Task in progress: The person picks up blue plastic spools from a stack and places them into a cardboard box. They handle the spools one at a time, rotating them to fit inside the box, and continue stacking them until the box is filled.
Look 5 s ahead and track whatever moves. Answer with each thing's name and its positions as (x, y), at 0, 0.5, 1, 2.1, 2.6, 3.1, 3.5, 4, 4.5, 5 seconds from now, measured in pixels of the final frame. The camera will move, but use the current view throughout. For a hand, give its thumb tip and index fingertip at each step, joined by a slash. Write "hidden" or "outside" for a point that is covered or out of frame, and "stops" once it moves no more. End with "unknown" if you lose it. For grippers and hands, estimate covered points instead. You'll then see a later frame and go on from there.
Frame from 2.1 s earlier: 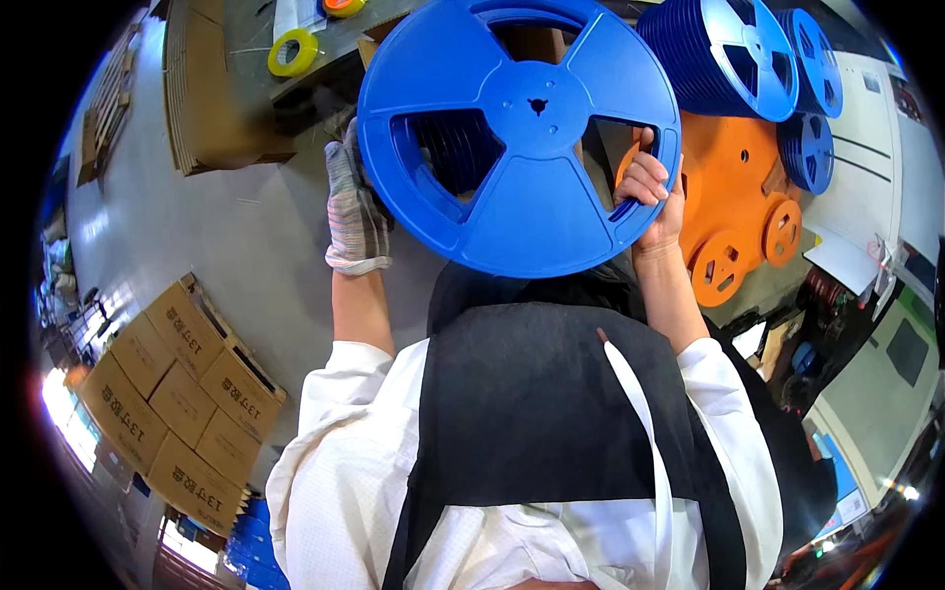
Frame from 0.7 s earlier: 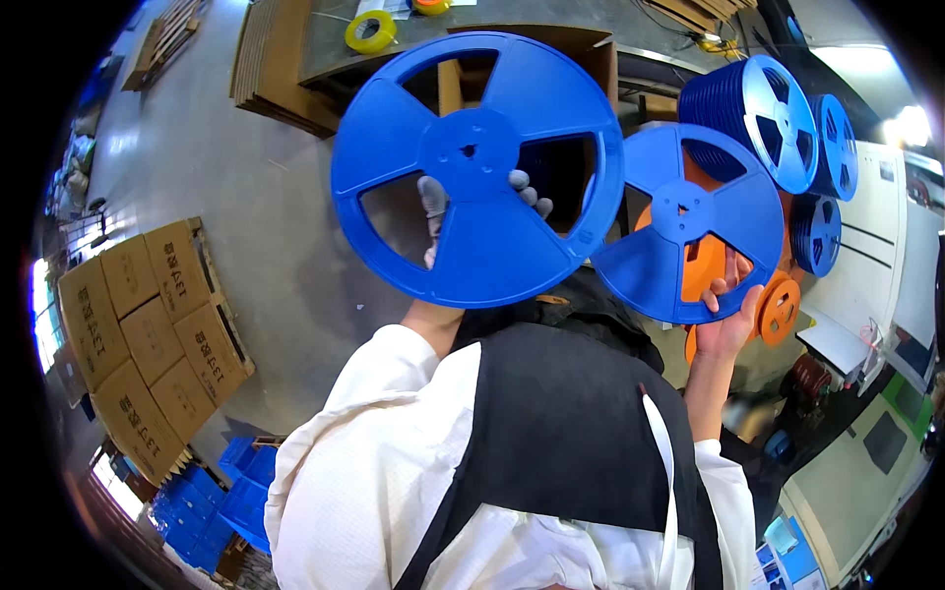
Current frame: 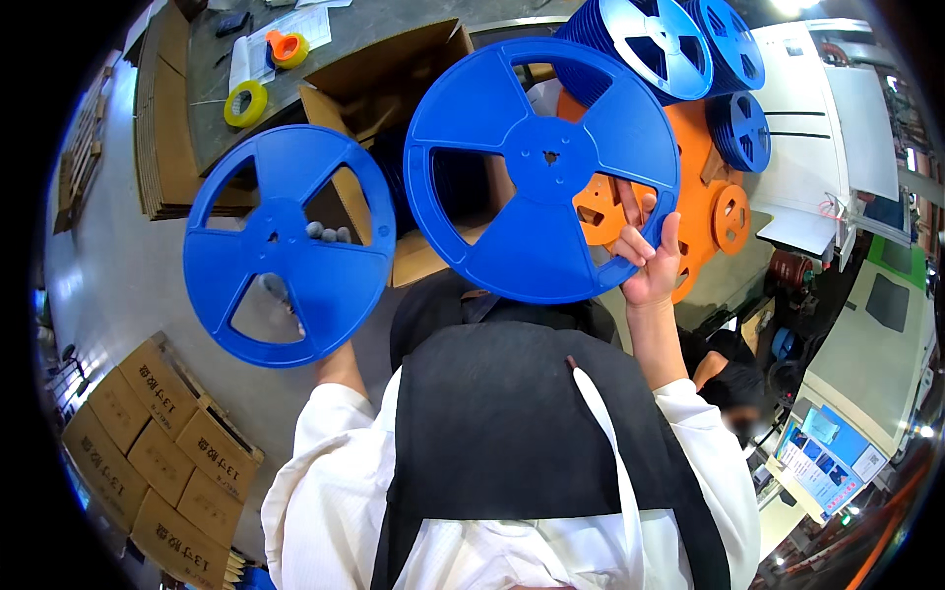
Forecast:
blue plastic spool: (551, 158) (540, 138) (402, 112) (323, 211) (290, 224) (368, 199) (392, 196) (445, 179) (462, 176) (437, 151)
blue plastic spool: hidden hidden hidden (334, 215) (316, 198) (382, 183) (408, 190) (449, 181) (451, 180) (435, 188)
right hand: (680, 214)/(649, 193) (670, 193)/(635, 169) (374, 253)/(380, 186) (477, 187)/(491, 117) (426, 217)/(452, 99) (525, 91)/(510, 63) (542, 98)/(526, 83) (566, 122)/(547, 121) (564, 133)/(547, 132) (559, 128)/(521, 141)

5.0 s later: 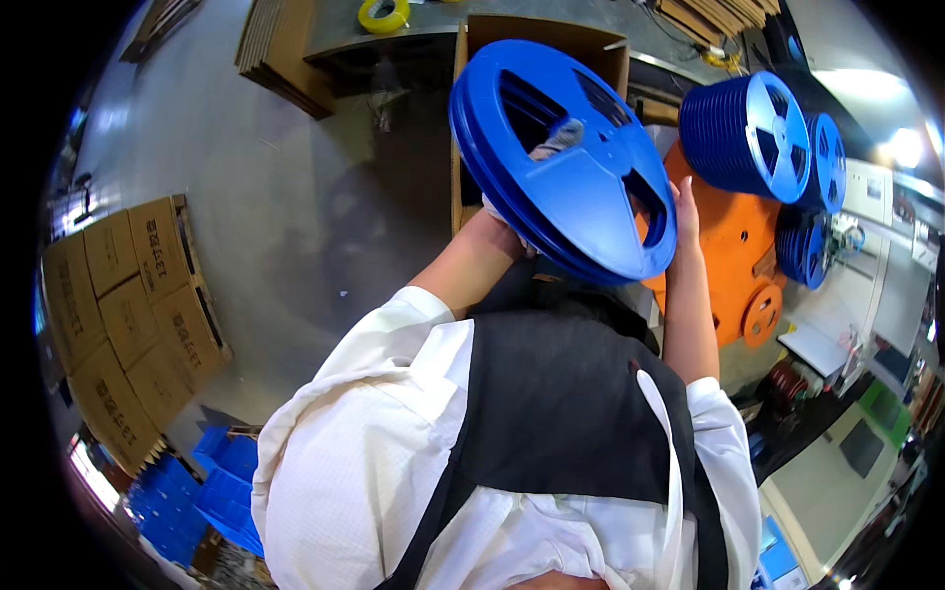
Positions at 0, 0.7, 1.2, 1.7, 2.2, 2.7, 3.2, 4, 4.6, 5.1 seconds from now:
blue plastic spool: (595, 145) (529, 146) (428, 209) (453, 219) (478, 153) (466, 151) (466, 151) (475, 139) (471, 151) (471, 151)
blue plastic spool: (554, 174) (498, 194) (387, 220) (398, 229) (457, 156) (452, 151) (452, 151) (464, 143) stops
row of blue plastic spools: (701, 107) (701, 107) (701, 107) (532, 88) (556, 86) (546, 96) (536, 113) (531, 112) (531, 136) (532, 139)
left hand: (514, 124)/(551, 126) (489, 135)/(510, 138) (423, 215)/(426, 211) (486, 220)/(477, 215) (474, 157)/(469, 160) (523, 166)/(512, 149) (513, 166)/(505, 158) (507, 160)/(501, 144) (520, 197)/(521, 182) (498, 165)/(485, 143)
right hand: (687, 176)/(649, 171) (655, 177)/(627, 165) (579, 225)/(573, 228) (474, 174)/(465, 150) (511, 185)/(508, 157) (541, 168)/(551, 150) (534, 160)/(546, 165) (548, 167)/(553, 145) (543, 172)/(550, 147) (542, 181)/(555, 158)

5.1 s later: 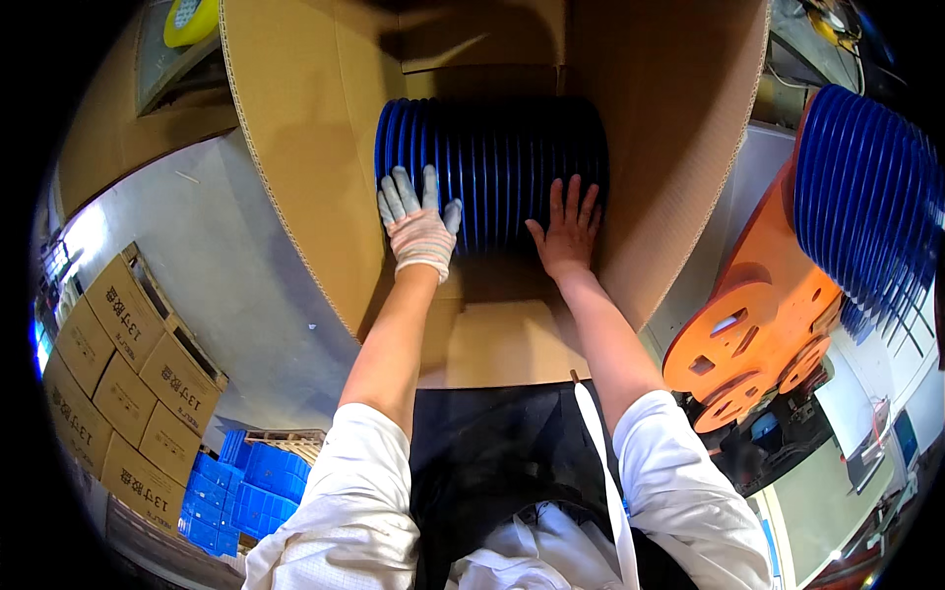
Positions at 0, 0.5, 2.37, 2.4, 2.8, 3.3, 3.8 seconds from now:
row of blue plastic spools: (502, 174) (499, 202) stops
left hand: (451, 205)/(423, 169) (436, 397)/(412, 359) (500, 426)/(486, 404) (500, 426)/(486, 404) (493, 423)/(485, 409) (483, 423)/(473, 407) (449, 409)/(438, 387)
right hand: (530, 221)/(553, 179) (581, 372)/(603, 327) (839, 303)/(834, 244) (843, 308)/(838, 248) (852, 321)/(849, 253) (856, 338)/(900, 316) (664, 401)/(681, 382)

